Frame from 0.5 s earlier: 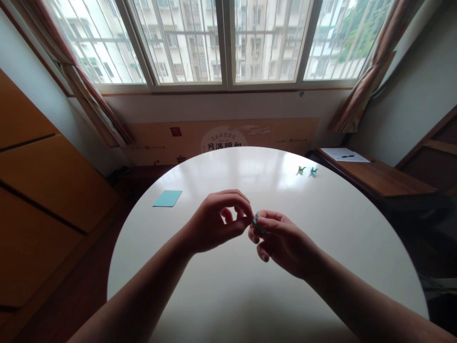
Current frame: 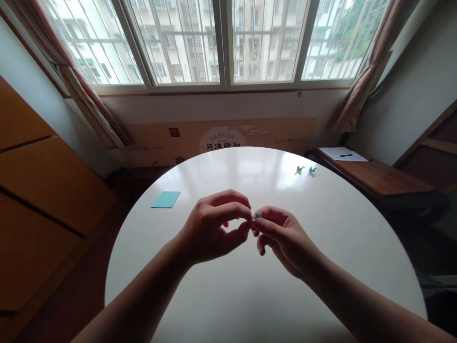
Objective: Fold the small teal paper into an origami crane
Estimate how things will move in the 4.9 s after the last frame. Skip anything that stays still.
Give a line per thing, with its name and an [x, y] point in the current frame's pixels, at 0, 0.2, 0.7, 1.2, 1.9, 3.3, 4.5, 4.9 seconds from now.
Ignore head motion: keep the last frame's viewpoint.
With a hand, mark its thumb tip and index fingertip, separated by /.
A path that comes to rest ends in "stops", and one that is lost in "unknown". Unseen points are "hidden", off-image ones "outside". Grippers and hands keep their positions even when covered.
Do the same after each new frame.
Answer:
small teal origami crane: [256, 217] [259, 216] [264, 213] [268, 205] [255, 204] [254, 208] [251, 214] [252, 217]
left hand: [245, 223]/[252, 226] [250, 219]/[256, 225] [253, 221]/[258, 225] [262, 216]/[262, 213] [253, 204]/[250, 208] [249, 202]/[251, 200] [254, 217]/[248, 225] [251, 220]/[246, 227]
right hand: [253, 221]/[254, 225] [255, 222]/[254, 221] [258, 218]/[259, 219] [264, 209]/[263, 214] [255, 208]/[251, 210] [256, 206]/[259, 217] [253, 213]/[256, 222] [254, 216]/[257, 223]

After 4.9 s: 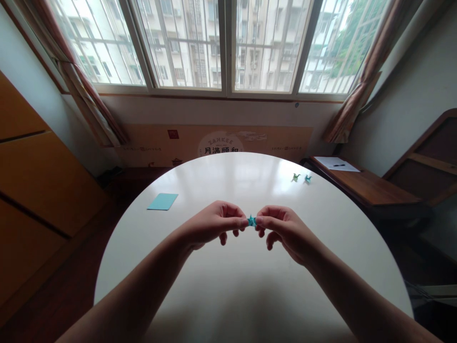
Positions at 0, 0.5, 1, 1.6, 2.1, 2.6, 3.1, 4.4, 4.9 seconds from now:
small teal origami crane: [252, 221] [252, 222] [250, 204] [252, 215] [252, 214] [255, 212] [254, 207] [256, 214] [250, 209]
left hand: [251, 225]/[246, 231] [251, 226]/[245, 232] [251, 212]/[245, 217] [249, 216]/[250, 217] [251, 218]/[254, 212] [254, 214]/[253, 206] [258, 215]/[254, 220] [258, 220]/[253, 227] [251, 215]/[248, 222]
right hand: [254, 221]/[257, 227] [254, 223]/[258, 229] [251, 218]/[254, 212] [256, 216]/[256, 217] [259, 217]/[257, 219] [261, 216]/[261, 219] [267, 207]/[263, 202] [259, 208]/[259, 217] [252, 214]/[253, 210]

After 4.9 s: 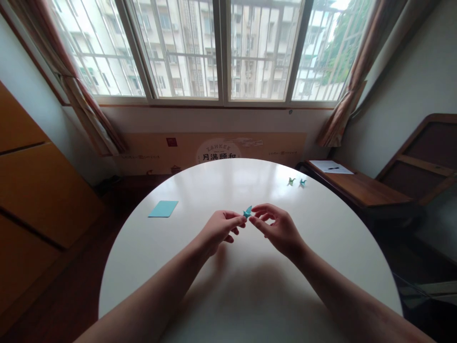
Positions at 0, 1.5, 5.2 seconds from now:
small teal origami crane: [247, 213] [297, 187] [298, 192]
left hand: [248, 219]/[246, 226] [226, 200]/[226, 205] unknown
right hand: [250, 218]/[250, 214] [299, 184]/[299, 182] unknown

